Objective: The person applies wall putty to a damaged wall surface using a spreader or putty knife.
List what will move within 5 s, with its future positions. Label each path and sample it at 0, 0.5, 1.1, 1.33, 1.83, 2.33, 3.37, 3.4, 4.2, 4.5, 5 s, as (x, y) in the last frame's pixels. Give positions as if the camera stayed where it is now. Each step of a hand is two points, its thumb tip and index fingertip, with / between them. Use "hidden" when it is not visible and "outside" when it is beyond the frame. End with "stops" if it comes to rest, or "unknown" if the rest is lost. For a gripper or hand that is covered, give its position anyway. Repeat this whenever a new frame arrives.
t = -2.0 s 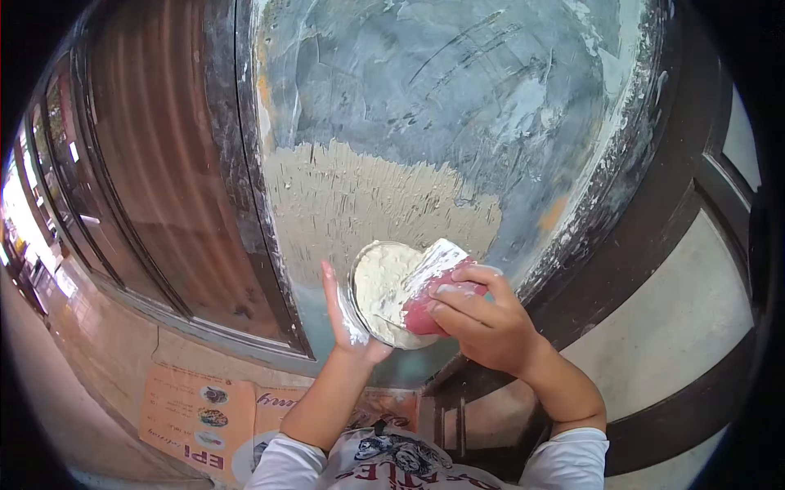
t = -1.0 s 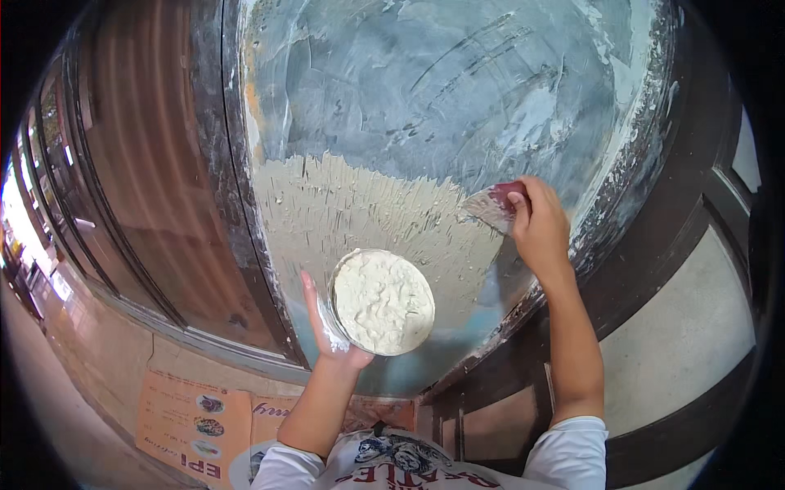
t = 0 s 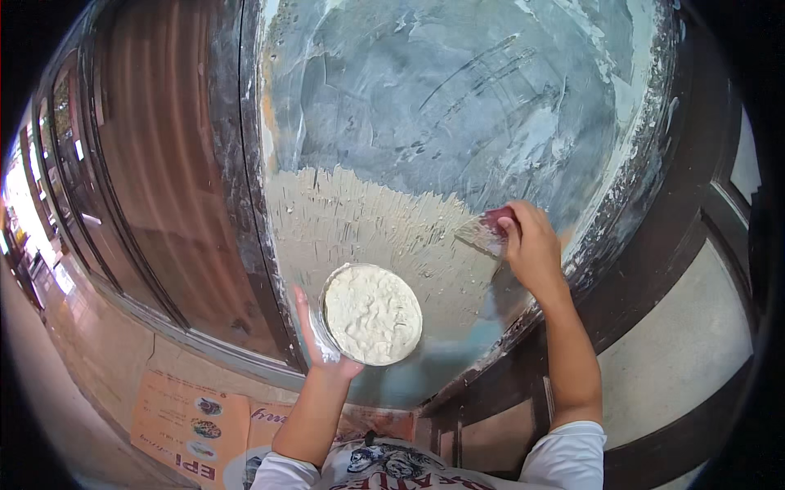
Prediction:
round tub of white putty: (372, 315) (364, 320) (354, 328) (349, 332) (349, 339) (360, 338) (391, 345) (393, 344) (410, 338) (394, 332) (385, 323)
red putty spreader: (488, 232) (493, 237) (515, 219) (490, 233) (493, 216) (507, 207) (491, 319) (494, 316) (447, 318) (426, 311) (418, 306)
left hand: (291, 288)/(356, 265) (284, 293)/(349, 271) (270, 302)/(333, 277) (262, 308)/(327, 282) (259, 318)/(329, 291) (267, 318)/(336, 289) (290, 343)/(362, 302) (293, 344)/(365, 303) (323, 303)/(416, 289) (312, 294)/(402, 286) (307, 282)/(395, 281)
right hand: (507, 215)/(512, 204) (511, 223)/(515, 210) (532, 207)/(534, 200) (509, 222)/(511, 211) (510, 207)/(512, 196) (521, 200)/(523, 192) (507, 319)/(501, 307) (511, 321)/(506, 308) (464, 359)/(442, 346) (442, 356)/(418, 340) (434, 351)/(410, 332)

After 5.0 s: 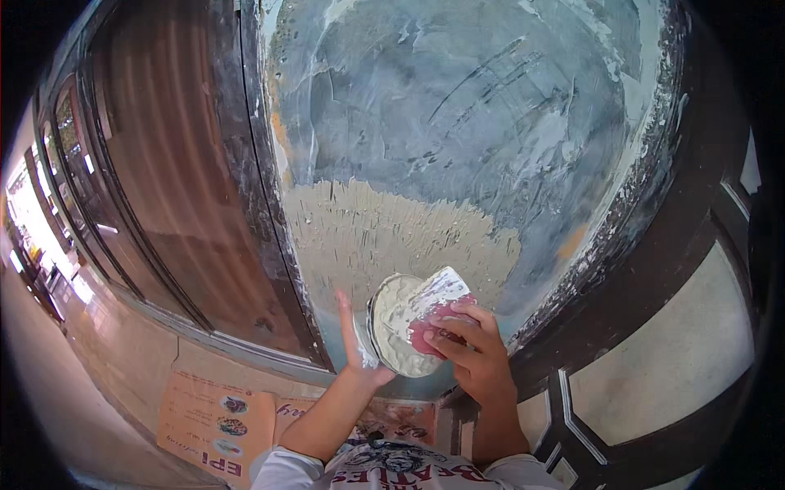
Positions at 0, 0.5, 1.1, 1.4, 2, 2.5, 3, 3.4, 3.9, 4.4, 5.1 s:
round tub of white putty: (405, 326) (404, 324) (402, 330) (380, 332) (359, 326) (361, 325) (354, 336) (355, 351) (392, 355) (419, 353) (421, 355)
red putty spreader: (435, 310) (433, 311) (464, 308) (508, 276) (518, 253) (529, 237) (521, 246) (518, 248) (490, 301) (518, 330) (512, 334)
left hand: (330, 291)/(413, 285) (330, 292)/(412, 284) (320, 304)/(389, 286) (299, 316)/(359, 293) (276, 317)/(335, 287) (279, 315)/(338, 285) (271, 329)/(330, 297) (269, 349)/(329, 313) (303, 350)/(365, 316) (317, 347)/(395, 305) (315, 362)/(389, 308)
right hand: (451, 351)/(428, 336) (448, 353)/(424, 340) (487, 329)/(483, 315) (526, 279)/(529, 272) (537, 244)/(542, 236) (542, 233)/(546, 224) (539, 240)/(542, 231) (536, 241)/(536, 233) (514, 298)/(515, 288) (523, 363)/(521, 354) (516, 370)/(509, 360)

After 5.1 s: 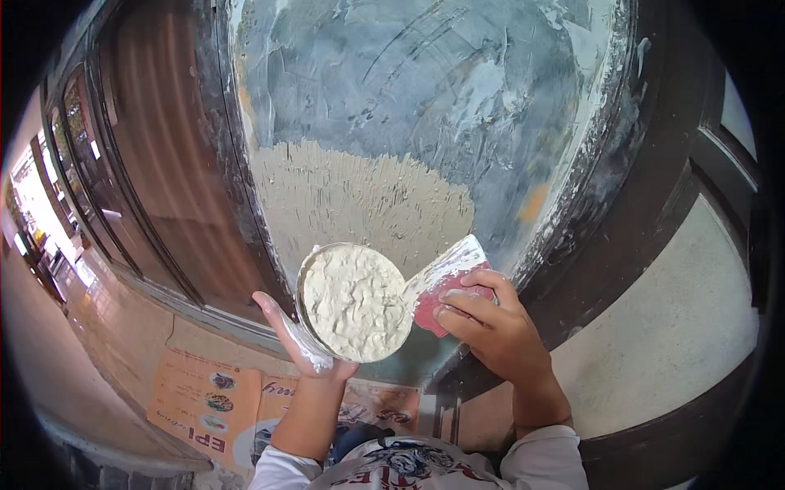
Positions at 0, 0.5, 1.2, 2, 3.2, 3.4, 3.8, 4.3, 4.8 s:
round tub of white putty: (356, 303) (359, 303) (361, 307) (376, 316) (384, 322) (383, 320) (380, 319) (375, 326) (377, 328)
red putty spreader: (449, 285) (451, 279) (461, 277) (461, 268) (482, 177) (476, 189) (476, 189) (488, 180) (494, 173)
left hand: (252, 297)/(326, 253) (251, 301)/(333, 255) (252, 303)/(334, 255) (269, 308)/(347, 266) (298, 301)/(364, 275) (297, 301)/(364, 273) (296, 301)/(359, 274) (289, 308)/(353, 280) (291, 312)/(355, 283)
right hand: (457, 329)/(443, 313) (460, 323)/(446, 305) (469, 322)/(453, 309) (474, 309)/(456, 296) (500, 168)/(506, 154) (496, 175)/(501, 162) (495, 178)/(498, 163) (508, 167)/(511, 155) (512, 159)/(514, 148)

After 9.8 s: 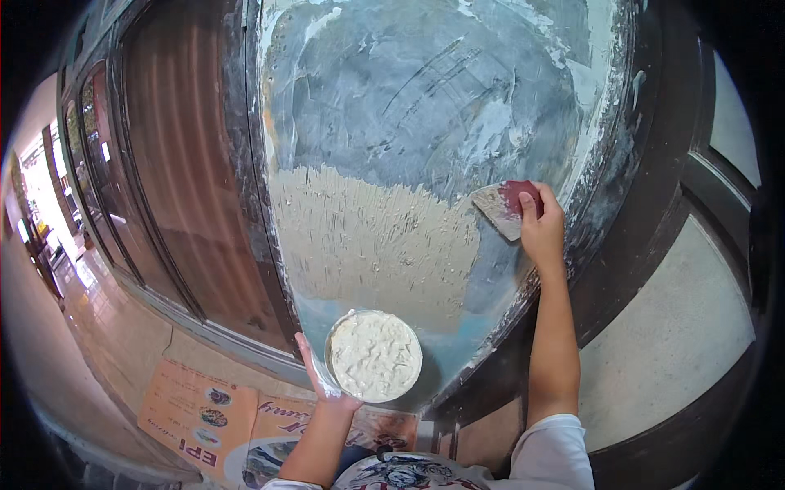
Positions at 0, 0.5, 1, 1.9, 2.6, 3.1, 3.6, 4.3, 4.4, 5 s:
round tub of white putty: (374, 356) (367, 346) (355, 329) (338, 329) (348, 327) (345, 329) stops
red putty spreader: (505, 206) (437, 328) (441, 321) (410, 322) (412, 313) (410, 317) (405, 327) (405, 331) (398, 336) (403, 338)
left hand: (293, 335)/(355, 313) (284, 330)/(346, 304) (272, 310)/(335, 287) (252, 317)/(314, 284) (264, 310)/(326, 282) stops
right hand: (523, 192)/(524, 187) (435, 306)/(427, 307) (454, 302)/(447, 298) (425, 357)/(407, 341) (424, 348)/(407, 332) (421, 353)/(406, 339) (415, 362)/(399, 348) (415, 362)/(404, 352) (409, 368)/(395, 357) (420, 365)/(412, 355)

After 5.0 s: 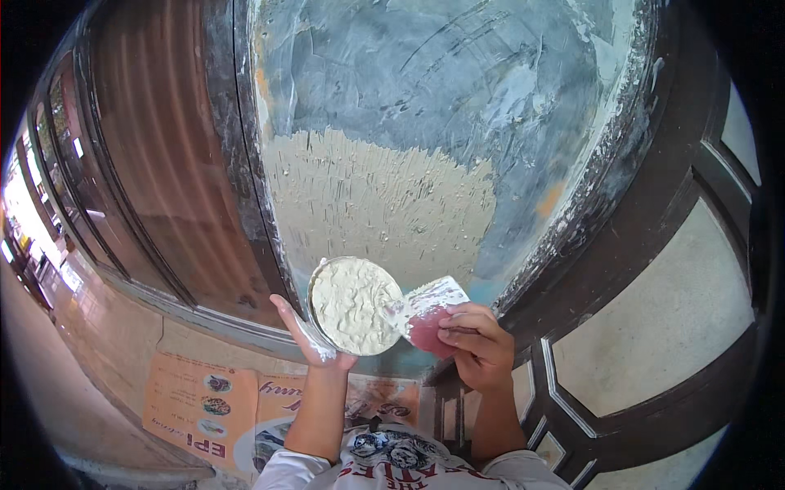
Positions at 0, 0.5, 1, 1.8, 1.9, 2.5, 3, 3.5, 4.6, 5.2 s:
round tub of white putty: (356, 306) (373, 305) (361, 303) (353, 299) (351, 298) (350, 304) (350, 308) (346, 314) (344, 322) (345, 327)
red putty spreader: (429, 315) (455, 299) (524, 195) (522, 187) (533, 177) (521, 187) (532, 176) (519, 198) (528, 188) (528, 182)
left hand: (270, 299)/(330, 262) (289, 298)/(345, 266) (281, 299)/(332, 266) (272, 299)/(323, 263) (270, 300)/(321, 263) unknown
right hand: (448, 341)/(443, 333) (471, 306)/(474, 299) (541, 184)/(545, 180) (536, 173)/(540, 168) (548, 165)/(550, 162) (530, 177)/(535, 171) (547, 166)/(548, 164) (534, 185)/(538, 181) (549, 175)/(549, 171) (537, 175)/(539, 173)

